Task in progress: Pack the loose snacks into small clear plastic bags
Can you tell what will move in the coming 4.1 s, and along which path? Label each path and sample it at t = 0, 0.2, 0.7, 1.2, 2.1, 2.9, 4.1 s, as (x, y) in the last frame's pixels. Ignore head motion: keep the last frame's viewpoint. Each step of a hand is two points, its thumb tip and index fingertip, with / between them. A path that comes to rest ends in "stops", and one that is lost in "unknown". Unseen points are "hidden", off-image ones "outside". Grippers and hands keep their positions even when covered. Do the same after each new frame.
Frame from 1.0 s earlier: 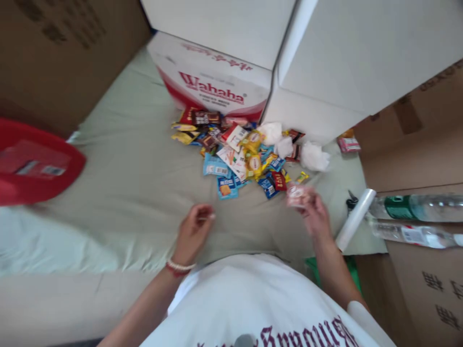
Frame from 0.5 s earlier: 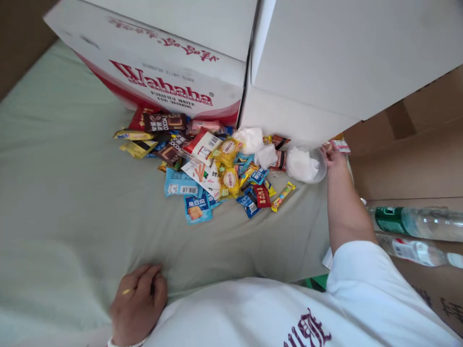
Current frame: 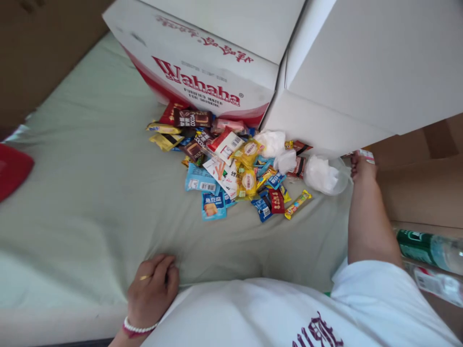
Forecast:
thin clear plastic wrap piece: (287, 161) (287, 161) (298, 169) (247, 260) (253, 264) (246, 275) (248, 272)
left hand: (173, 261)/(176, 257) (173, 263)/(176, 260) (170, 268)/(176, 263) (236, 258)/(238, 251) (220, 261)/(219, 258) (245, 315)/(229, 247) (244, 268)/(242, 261)

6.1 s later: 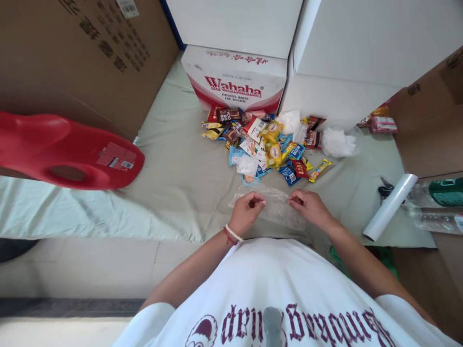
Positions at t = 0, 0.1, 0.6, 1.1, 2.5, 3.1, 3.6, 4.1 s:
thin clear plastic wrap piece: (273, 205) (276, 207) (277, 206) (266, 205) (261, 202) (262, 195) (267, 196) (263, 206)
left hand: (263, 199)/(261, 202) (273, 193)/(270, 202) (271, 194)/(271, 197) (263, 184)/(260, 192) (257, 196)/(257, 199) (260, 196)/(255, 200) (267, 194)/(265, 197) (226, 192)/(222, 198)
right hand: (288, 201)/(290, 203) (287, 203)/(288, 206) (280, 188)/(280, 192) (269, 193)/(262, 192) (264, 199)/(265, 201) (267, 193)/(270, 195) (269, 192)/(270, 194) (295, 181)/(299, 184)

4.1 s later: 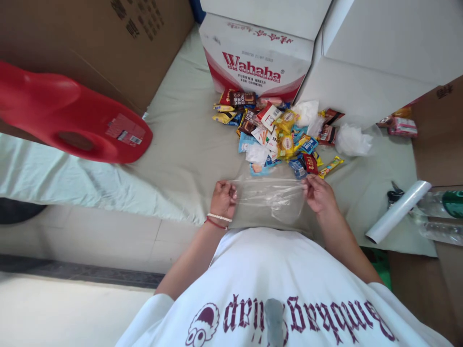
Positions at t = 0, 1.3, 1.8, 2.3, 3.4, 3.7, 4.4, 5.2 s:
thin clear plastic wrap piece: (269, 198) (282, 200) (268, 206) hidden hidden hidden hidden hidden
thin clear plastic wrap piece: (257, 154) (257, 154) (257, 154) (257, 154) (282, 178) (285, 175) (280, 188) (277, 189)
left hand: (234, 179)/(229, 185) (253, 212)/(258, 188) (260, 206)/(266, 206) (251, 163)/(249, 165) (262, 197)/(263, 195) (277, 188)/(275, 189) (256, 181)/(251, 183) (258, 185)/(250, 190)
right hand: (305, 176)/(308, 179) (321, 176)/(322, 175) (273, 229)/(275, 188) unknown

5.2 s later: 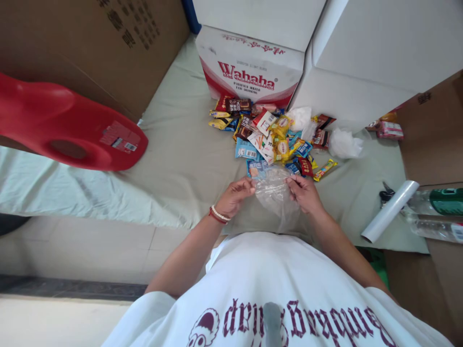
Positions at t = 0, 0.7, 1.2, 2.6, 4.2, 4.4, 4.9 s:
thin clear plastic wrap piece: (275, 192) (268, 192) (267, 189) (267, 193) (271, 205) stops
yellow cake snack packet: (281, 147) (281, 147) (281, 147) (281, 147) hidden (278, 195) (275, 181)
left hand: (256, 189)/(248, 194) (249, 174)/(243, 171) (258, 197)/(264, 197) (276, 197)/(272, 200) (262, 198)/(266, 183) (260, 198)/(263, 182) (263, 205)/(260, 183)
right hand: (286, 179)/(285, 184) (287, 187)/(283, 188) (283, 188)/(284, 189) (283, 193)/(281, 189) unknown

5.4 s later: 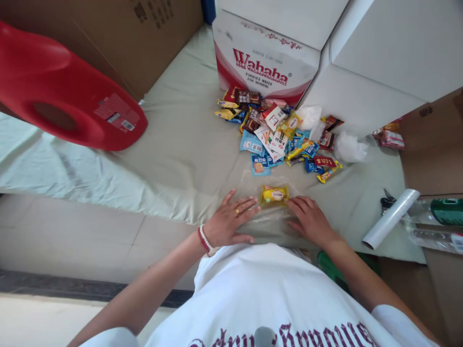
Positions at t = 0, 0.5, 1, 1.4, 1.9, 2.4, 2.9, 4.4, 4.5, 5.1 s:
thin clear plastic wrap piece: (271, 203) (281, 196) (275, 191) (264, 190) (276, 189) (275, 184) (271, 186) (385, 144) stops
yellow cake snack packet: (273, 195) (273, 195) (273, 195) (263, 191) (275, 188) (274, 184) (271, 186) (385, 144) stops
thin clear plastic wrap piece: (317, 131) (317, 131) (317, 131) (317, 131) (317, 131) (317, 131) (317, 131) (318, 132) (328, 128) (280, 189)
left hand: (253, 234)/(259, 207) (247, 184)/(248, 187) (253, 176)/(247, 163) (250, 177)/(248, 177) (273, 193)/(276, 193) (274, 196)/(275, 192) (263, 195)/(270, 188) (285, 252)/(293, 235) (252, 225)/(258, 222) (276, 189)/(270, 198)
right hand: (288, 222)/(283, 204) (313, 198)/(310, 200) (280, 171)/(278, 169) (276, 202)/(265, 200) (275, 208)/(264, 206) (285, 186)/(281, 184) (269, 199)/(269, 181) (317, 127)/(319, 128) (328, 127)/(327, 128) (287, 198)/(287, 201)

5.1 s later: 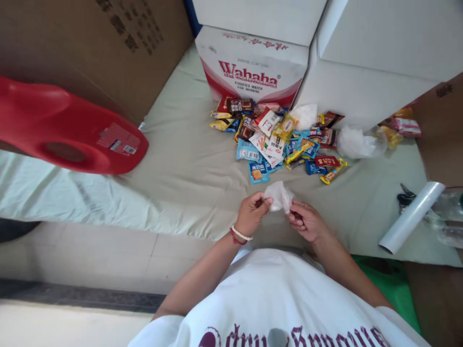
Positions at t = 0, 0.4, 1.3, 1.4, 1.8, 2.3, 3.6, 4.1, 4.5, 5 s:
thin clear plastic wrap piece: (279, 197) (270, 194) (273, 198) (271, 203) (261, 215) (247, 230) hidden hidden hidden hidden
thin clear plastic wrap piece: (305, 116) (305, 116) (305, 116) (305, 116) (305, 116) (305, 116) (305, 116) (305, 116) (309, 116) (280, 202)
left hand: (274, 198)/(270, 207) (265, 206)/(262, 205) (245, 197)/(245, 202) (241, 196)/(239, 200) (233, 188)/(230, 193) (245, 194)/(244, 198) (252, 205)/(248, 207) (242, 206)/(242, 206) (218, 227)/(219, 226) (281, 214)/(275, 198)
right hand: (287, 206)/(289, 208) (280, 196)/(282, 194) (285, 203)/(289, 206) (289, 206)/(293, 210) (309, 205)/(309, 206) (267, 209)/(263, 196) unknown

